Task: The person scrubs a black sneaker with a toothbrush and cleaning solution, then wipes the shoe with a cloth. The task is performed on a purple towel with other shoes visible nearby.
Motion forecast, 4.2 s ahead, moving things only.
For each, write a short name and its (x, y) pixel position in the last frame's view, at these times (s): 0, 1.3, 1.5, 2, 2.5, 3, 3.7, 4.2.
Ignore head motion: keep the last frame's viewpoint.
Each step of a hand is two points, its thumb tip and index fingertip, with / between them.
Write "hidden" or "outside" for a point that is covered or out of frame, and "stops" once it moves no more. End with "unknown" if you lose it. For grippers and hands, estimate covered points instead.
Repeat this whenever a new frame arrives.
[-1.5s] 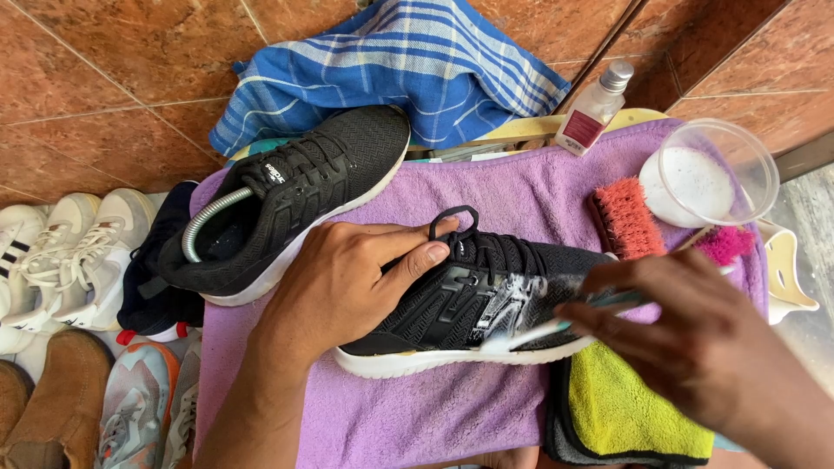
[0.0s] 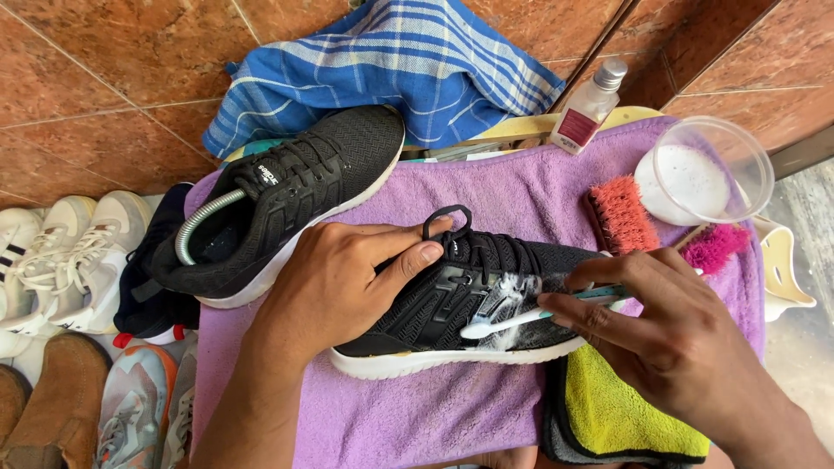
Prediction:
white and teal toothbrush: (547, 311) (581, 274) (587, 270) (575, 276) (559, 318) (558, 322) (617, 293) (609, 302)
right hand: (576, 319)/(543, 297) (602, 283)/(579, 259) (607, 271)/(584, 249) (596, 286)/(573, 259) (569, 335)/(549, 312) (562, 339)/(539, 316) (630, 310)/(615, 281) (623, 316)/(603, 289)

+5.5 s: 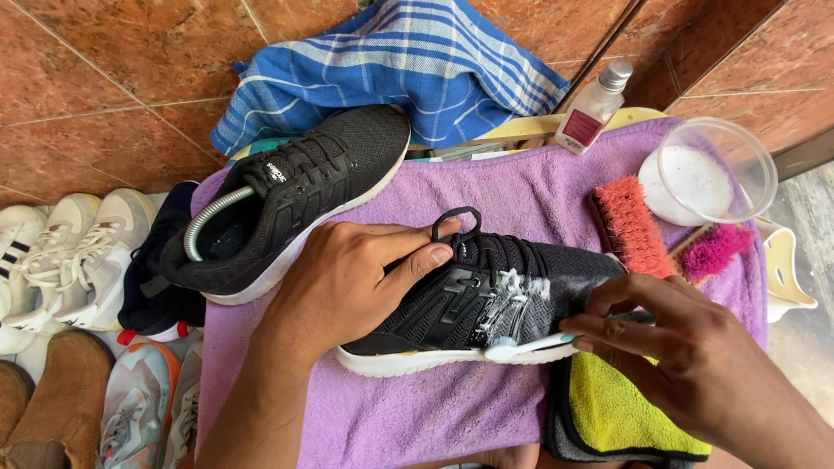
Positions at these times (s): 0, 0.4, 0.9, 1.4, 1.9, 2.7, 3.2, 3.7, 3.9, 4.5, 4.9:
white and teal toothbrush: (571, 336) (596, 298) (686, 275) (747, 189) (758, 187) (727, 241) (563, 303) (561, 272) (543, 290) (547, 299) (567, 272)
left hand: (442, 252)/(449, 245) (441, 249)/(455, 226) (441, 252)/(457, 226) (442, 254)/(455, 233) (439, 252)/(452, 237) (413, 253)/(440, 207) (436, 261)/(468, 214) (440, 269)/(478, 225) (441, 267)/(475, 230) (439, 263)/(476, 224) (440, 263)/(463, 225)
right hand: (589, 347)/(560, 321) (611, 312)/(593, 284) (718, 305)/(694, 271) (752, 185)/(738, 173) (779, 199)/(771, 187) (742, 263)/(739, 238) (561, 304)/(569, 281) (551, 287)/(574, 248) (529, 319)/(549, 278) (530, 329)/(568, 275) (551, 302)/(614, 242)

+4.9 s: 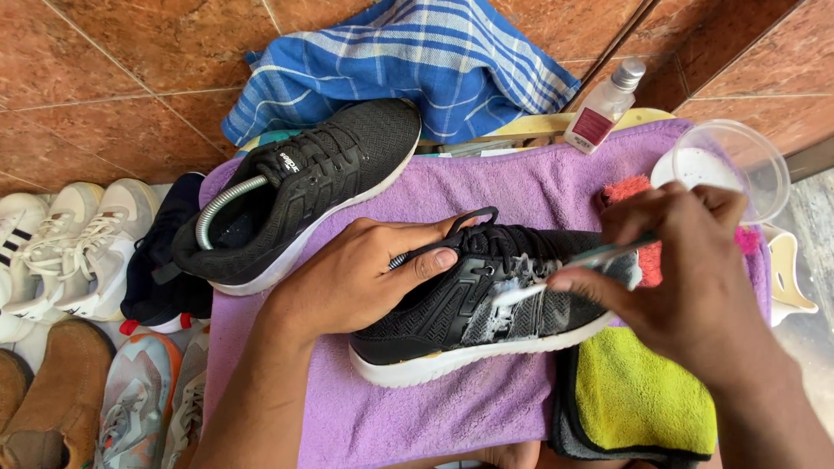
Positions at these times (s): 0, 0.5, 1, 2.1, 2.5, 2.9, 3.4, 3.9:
white and teal toothbrush: (576, 268) (555, 286) (535, 315) (585, 259) (538, 307) (570, 287) (566, 285) (541, 322)
right hand: (559, 298)/(624, 239) (540, 317)/(585, 254) (507, 338)/(542, 305) (558, 277)/(607, 263) (518, 331)/(567, 304) (543, 308)/(608, 294) (540, 318)/(605, 293) (520, 336)/(574, 316)

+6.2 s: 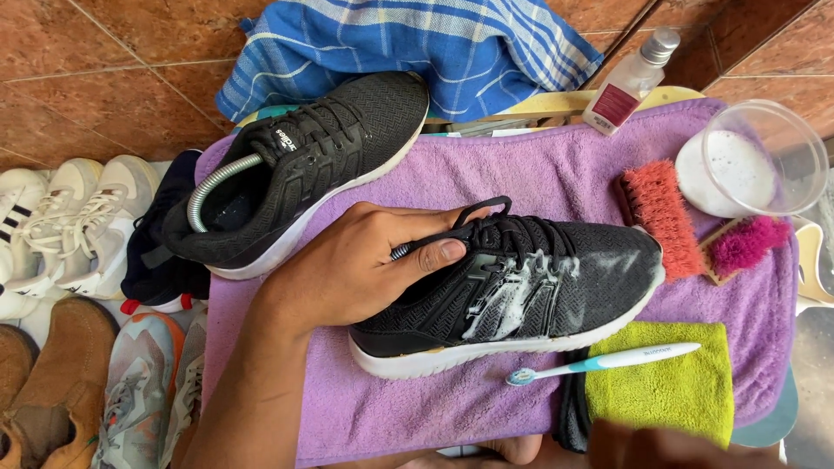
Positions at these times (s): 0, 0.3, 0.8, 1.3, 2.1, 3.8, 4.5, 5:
white and teal toothbrush: (603, 362) (604, 368) (595, 288) (593, 257) (561, 273) hidden hidden (763, 237)
left hand: (459, 249)/(487, 210) (449, 238)/(481, 190) (456, 251)/(504, 225) (458, 253)/(495, 230) (457, 257)/(491, 234) (460, 253)/(491, 203) (459, 254)/(480, 207) (456, 255)/(475, 207)
right hand: outside (616, 386)/(611, 351) (634, 304)/(609, 277) (565, 279)/(611, 249) (528, 302)/(582, 265) unknown

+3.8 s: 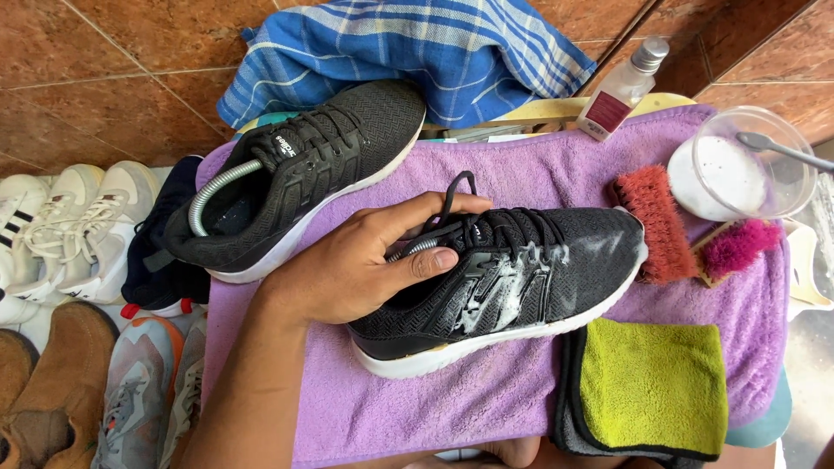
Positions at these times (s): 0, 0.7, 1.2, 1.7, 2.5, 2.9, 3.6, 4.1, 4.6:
white and teal toothbrush: hidden hidden (756, 239) (530, 313) (502, 312) (547, 280) (560, 277) (580, 271) (582, 268)
left hand: (456, 255)/(487, 207) (455, 257)/(476, 210) stops

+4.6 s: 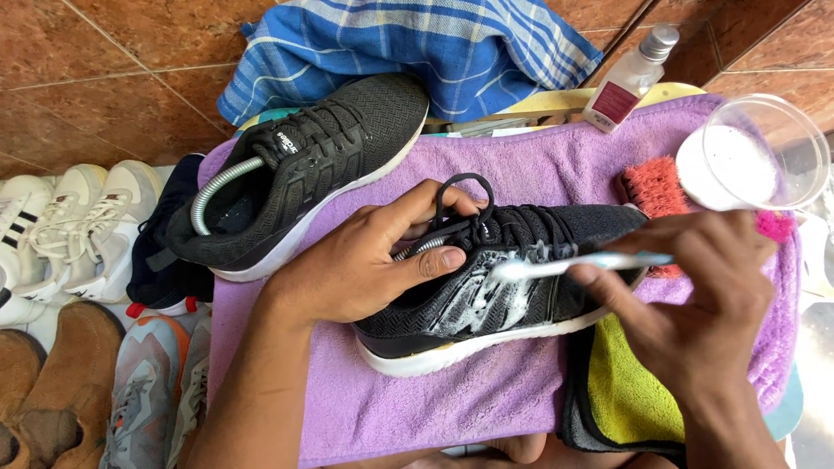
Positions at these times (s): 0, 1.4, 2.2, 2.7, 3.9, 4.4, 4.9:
white and teal toothbrush: (586, 263) (594, 286) (548, 317) (555, 314) (611, 281) (660, 304) (581, 318)
left hand: (460, 255)/(477, 211) (462, 256)/(488, 234) (462, 255)/(488, 233) (460, 255)/(487, 233) (465, 263)/(488, 239) (458, 288)/(495, 260) (449, 265)/(482, 239)
right hand: (578, 261)/(623, 255) (592, 284)/(625, 266) (544, 319)/(582, 297) (551, 317)/(587, 291) (596, 284)/(639, 282) (650, 305)/(686, 298) (584, 314)/(620, 302)

